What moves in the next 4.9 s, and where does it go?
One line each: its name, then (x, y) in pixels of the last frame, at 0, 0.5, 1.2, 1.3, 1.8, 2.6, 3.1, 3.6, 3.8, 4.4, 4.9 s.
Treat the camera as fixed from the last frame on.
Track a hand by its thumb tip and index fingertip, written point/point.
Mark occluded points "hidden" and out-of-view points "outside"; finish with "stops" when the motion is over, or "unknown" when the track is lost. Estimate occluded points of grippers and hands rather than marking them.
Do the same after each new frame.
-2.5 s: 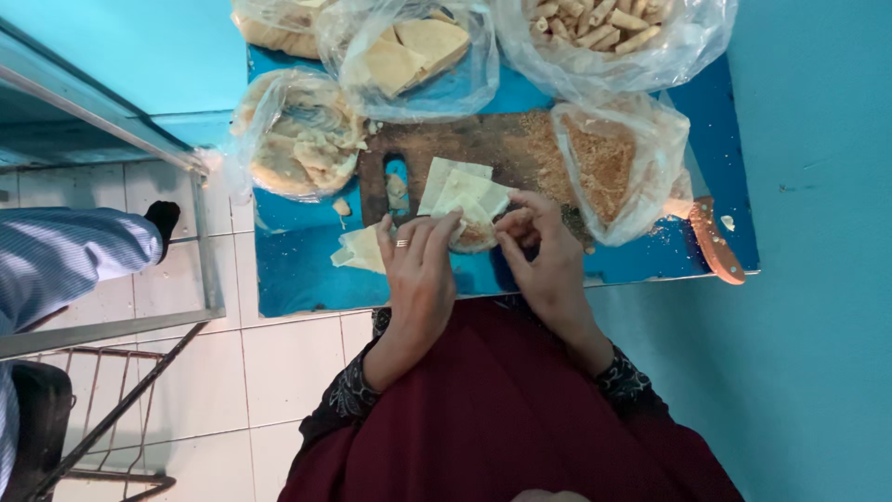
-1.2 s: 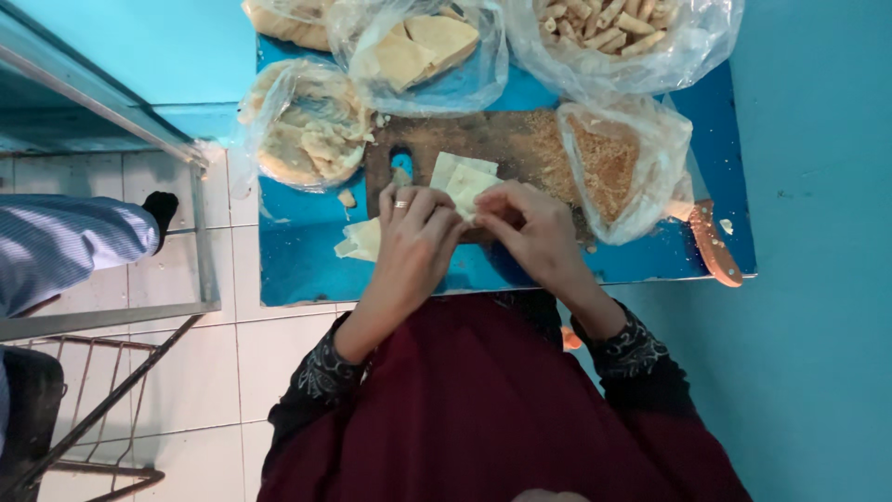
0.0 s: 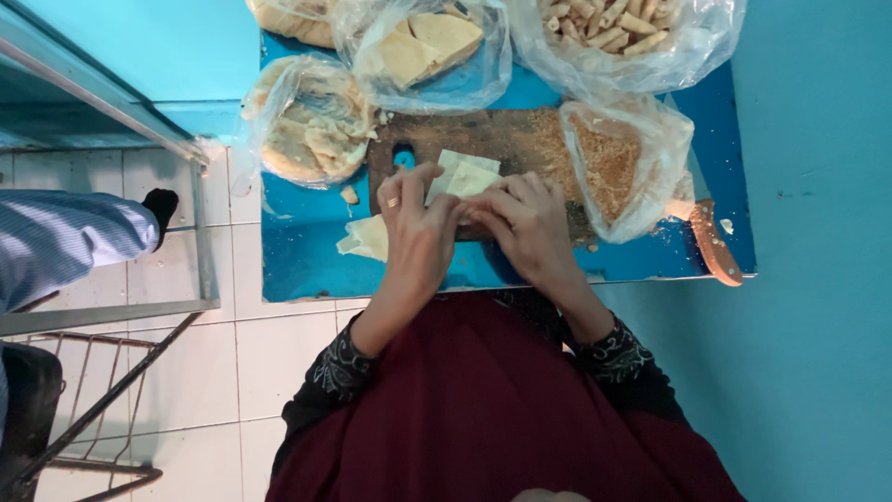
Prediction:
thin pale pastry wrapper: (466, 204) (470, 208) (470, 209) (475, 208) (473, 208) (481, 209) (479, 212) (473, 207) (473, 204) (472, 193) (470, 183)
right hand: (474, 215)/(473, 202) (477, 209)/(476, 199) (478, 210)/(484, 196) (481, 214)/(486, 193) (483, 221)/(483, 200) (507, 219)/(505, 202) (497, 225)/(495, 214) (482, 207)/(481, 195) (478, 209)/(486, 194) (476, 192)/(483, 182) (478, 180)/(488, 162)

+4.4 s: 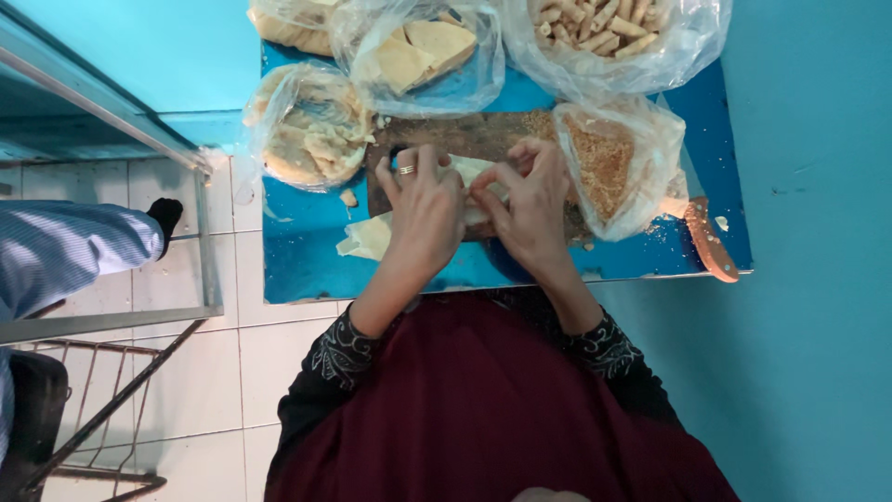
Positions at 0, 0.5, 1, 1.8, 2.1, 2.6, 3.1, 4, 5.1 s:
thin pale pastry wrapper: (470, 195) (467, 185) (470, 181) (484, 209) (489, 211) (480, 210) (458, 222) (368, 225) (426, 238)
left hand: (457, 196)/(454, 189) (455, 196)/(450, 189) (450, 210)/(450, 179) (470, 212)/(465, 196) (477, 217)/(469, 205) (464, 211)/(458, 203) (446, 227)/(441, 207) (378, 226)/(322, 193) (443, 248)/(399, 198)
right hand: (473, 194)/(481, 184) (475, 183)/(485, 165) (474, 172)/(479, 160) (496, 203)/(479, 205) (486, 222)/(486, 202) (505, 227)/(509, 160) (462, 235)/(458, 180) (380, 131)/(346, 107) (463, 240)/(442, 234)

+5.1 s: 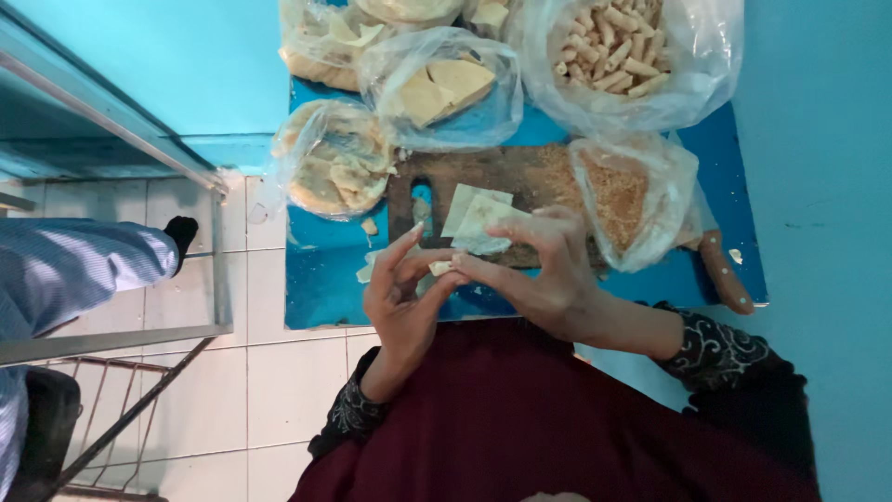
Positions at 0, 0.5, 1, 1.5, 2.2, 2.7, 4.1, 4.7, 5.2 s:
thin pale pastry wrapper: (443, 266) (468, 263) (466, 267) (485, 270) stops
left hand: (459, 276)/(418, 227) (467, 279)/(460, 251) (470, 276)/(465, 250) (478, 282)/(474, 268) (480, 283)/(474, 263) (479, 273)/(471, 255) (477, 267)/(475, 261) (467, 277)/(475, 263) (473, 279)/(473, 264)
right hand: (480, 269)/(460, 264) (493, 262)/(496, 257) (487, 274)/(481, 259) (497, 277)/(501, 262) (502, 276)/(508, 269) (501, 274)/(510, 240) (496, 267)/(502, 259) stops

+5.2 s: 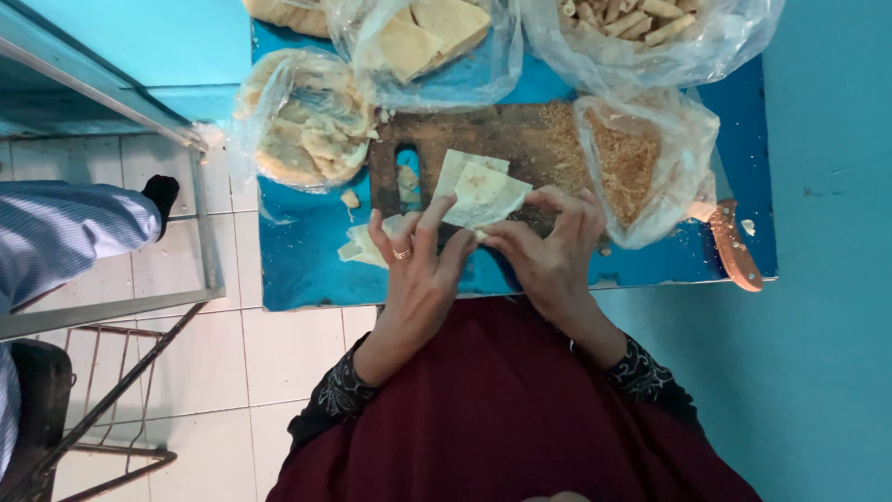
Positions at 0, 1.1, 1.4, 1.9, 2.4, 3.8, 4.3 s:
thin pale pastry wrapper: (478, 236) (477, 235) (478, 239) (478, 232) (521, 248) (318, 241) (339, 238)
left hand: (466, 250)/(465, 234) (470, 246)/(470, 234) (467, 249)/(468, 236) (469, 231)/(465, 223) (470, 223)/(459, 208) (339, 244)/(327, 231) (362, 242)/(346, 234)
right hand: (488, 240)/(496, 226) (488, 235)/(492, 225) (486, 244)/(492, 238) (489, 234)/(491, 221) (535, 245)/(520, 242) (415, 132)/(381, 115) (425, 132)/(412, 138)

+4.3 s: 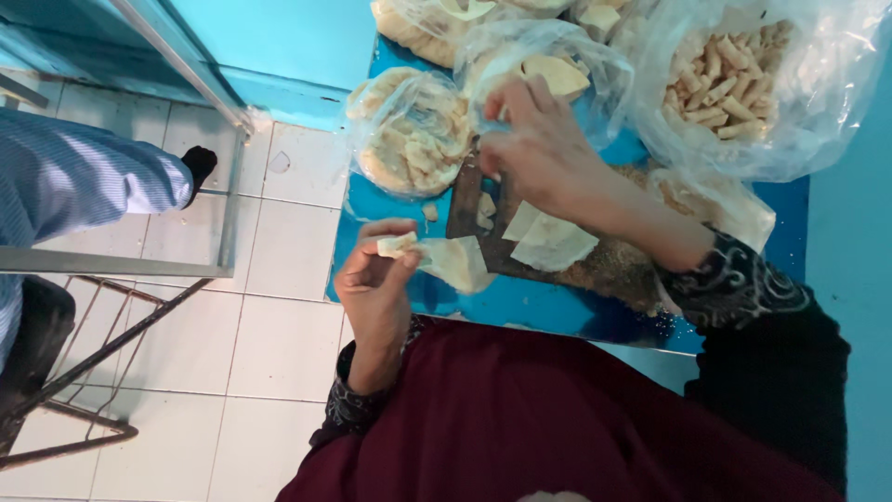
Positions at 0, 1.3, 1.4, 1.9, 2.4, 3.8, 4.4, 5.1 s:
thin pale pastry wrapper: (399, 245) (500, 291) (502, 292) (513, 298) (514, 287) (537, 282) hidden hidden
left hand: (419, 254)/(407, 243) (506, 304)/(505, 291) (508, 305)/(508, 292) (520, 308)/(521, 294) (522, 299)/(522, 289) (539, 297)/(541, 272) (512, 260)/(497, 242) (504, 248)/(493, 230)
right hand: (503, 166)/(490, 170) (556, 314)/(536, 288) (544, 318)/(533, 286) (531, 307)/(534, 292) (538, 293)/(539, 281) (565, 297)/(584, 270) (724, 179)/(751, 148) (669, 268)/(684, 247)

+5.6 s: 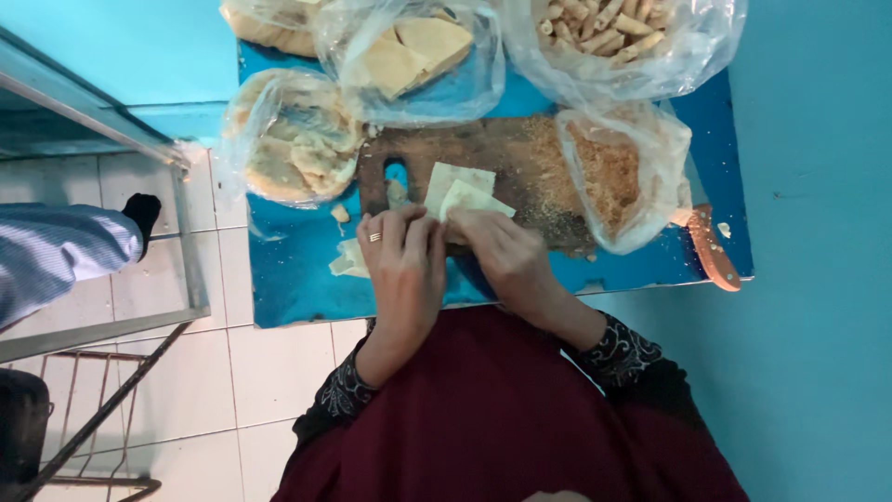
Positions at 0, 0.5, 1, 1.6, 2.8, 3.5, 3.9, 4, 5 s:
thin pale pastry wrapper: (471, 204) (466, 210) (468, 213) (456, 213) (461, 208) (456, 194) (459, 197) (458, 195) (456, 217)
left hand: (439, 225)/(434, 221) (442, 230)/(434, 225) (450, 234)/(452, 215) (437, 238)/(420, 216) (453, 230)/(449, 216) (447, 214)/(438, 204) (446, 220)/(441, 212) (446, 213)/(440, 207) (455, 239)/(450, 225)
right hand: (465, 239)/(458, 215) (502, 217)/(507, 188) (501, 225)/(520, 174) (492, 222)/(519, 171) (481, 223)/(499, 185) (462, 210)/(464, 195) (467, 224)/(464, 206) (467, 221)/(464, 204) (466, 232)/(469, 216)

